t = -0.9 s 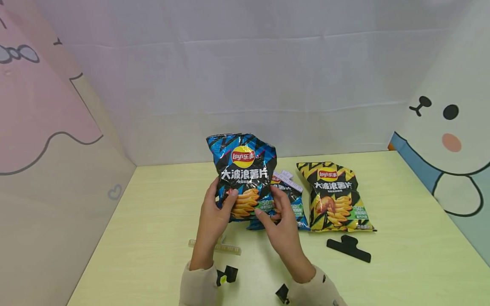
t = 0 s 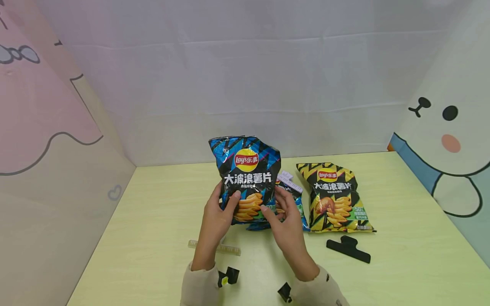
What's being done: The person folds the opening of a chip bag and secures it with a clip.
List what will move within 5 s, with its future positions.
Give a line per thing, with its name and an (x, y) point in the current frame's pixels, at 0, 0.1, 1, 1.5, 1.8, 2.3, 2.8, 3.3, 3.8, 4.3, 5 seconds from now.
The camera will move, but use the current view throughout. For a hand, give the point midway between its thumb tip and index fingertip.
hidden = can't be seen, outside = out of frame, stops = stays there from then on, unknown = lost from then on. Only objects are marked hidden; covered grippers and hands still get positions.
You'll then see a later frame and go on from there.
blue Lay's chip bag: (247, 181) (246, 181) (250, 186) (252, 187) (253, 188) (255, 189) (255, 189) (256, 191) (260, 193) (263, 194) (264, 196)
left hand: (230, 184) (231, 184) (234, 184) (236, 183) (235, 183) (235, 183) (236, 183) (238, 185) (242, 185) stops
right hand: (266, 195) (267, 195) (267, 196) (270, 196) (271, 195) (274, 193) (275, 192) (276, 193) (279, 192) stops

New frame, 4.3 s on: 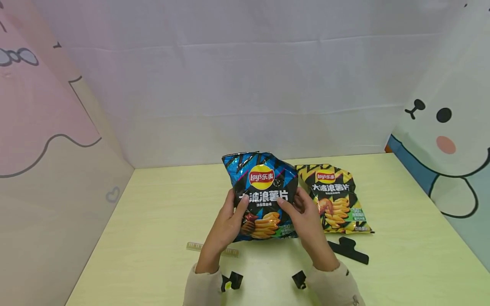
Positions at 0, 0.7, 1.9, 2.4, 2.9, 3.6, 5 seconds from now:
blue Lay's chip bag: (263, 197) (263, 199) (262, 206) (267, 210) (268, 213) stops
right hand: (280, 193) (279, 193) (278, 198) (282, 203) (283, 203) (285, 204) (287, 204)

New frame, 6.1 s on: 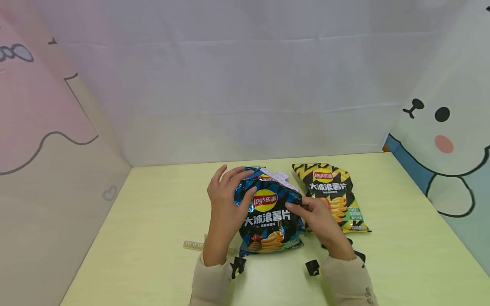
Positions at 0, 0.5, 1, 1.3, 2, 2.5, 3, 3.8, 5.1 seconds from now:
left hand: (252, 181) (259, 182) (263, 182) (265, 186) (265, 189) (265, 189) (266, 189) (268, 189) (229, 185)
right hand: (285, 204) (287, 200) (290, 196) (289, 195) (291, 199) (295, 200) (286, 198) stops

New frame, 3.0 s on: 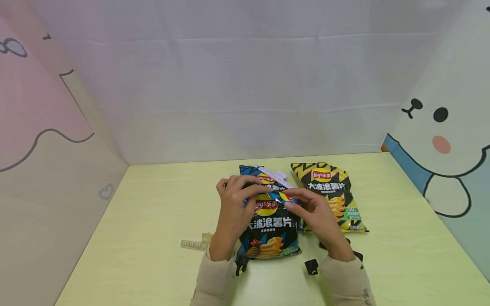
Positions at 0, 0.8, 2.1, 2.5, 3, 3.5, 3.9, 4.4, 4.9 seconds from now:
translucent yellowish bag clip: (204, 244) (204, 244) (204, 244) (204, 244) (204, 244) (204, 244) (204, 244) (204, 244) (214, 252)
left hand: (265, 189) (267, 189) (228, 185) (209, 198) (208, 217) (205, 229) (207, 233) (208, 235) (209, 237)

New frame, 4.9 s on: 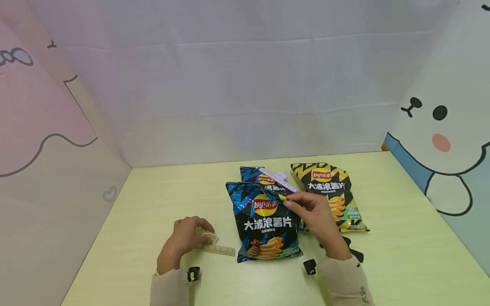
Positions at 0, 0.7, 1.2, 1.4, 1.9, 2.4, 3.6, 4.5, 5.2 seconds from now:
translucent yellowish bag clip: (211, 246) (210, 242) (207, 228) (205, 221) (197, 205) (195, 197) (214, 193) (235, 185) (249, 190)
left hand: (210, 238) (208, 238) (207, 225) (205, 218) (196, 203) (193, 198) (208, 193) (231, 183) (244, 187)

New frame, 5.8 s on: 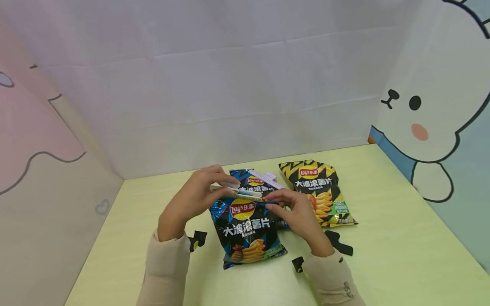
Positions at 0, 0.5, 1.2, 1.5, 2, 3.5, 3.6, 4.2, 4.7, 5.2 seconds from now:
translucent yellowish bag clip: (236, 192) (242, 193) (249, 195) (250, 194) (250, 193) (244, 193) stops
left hand: (235, 190) (241, 191) (249, 191) (251, 191) (252, 191) (207, 186) (205, 189) (219, 212) (224, 228) (229, 235)

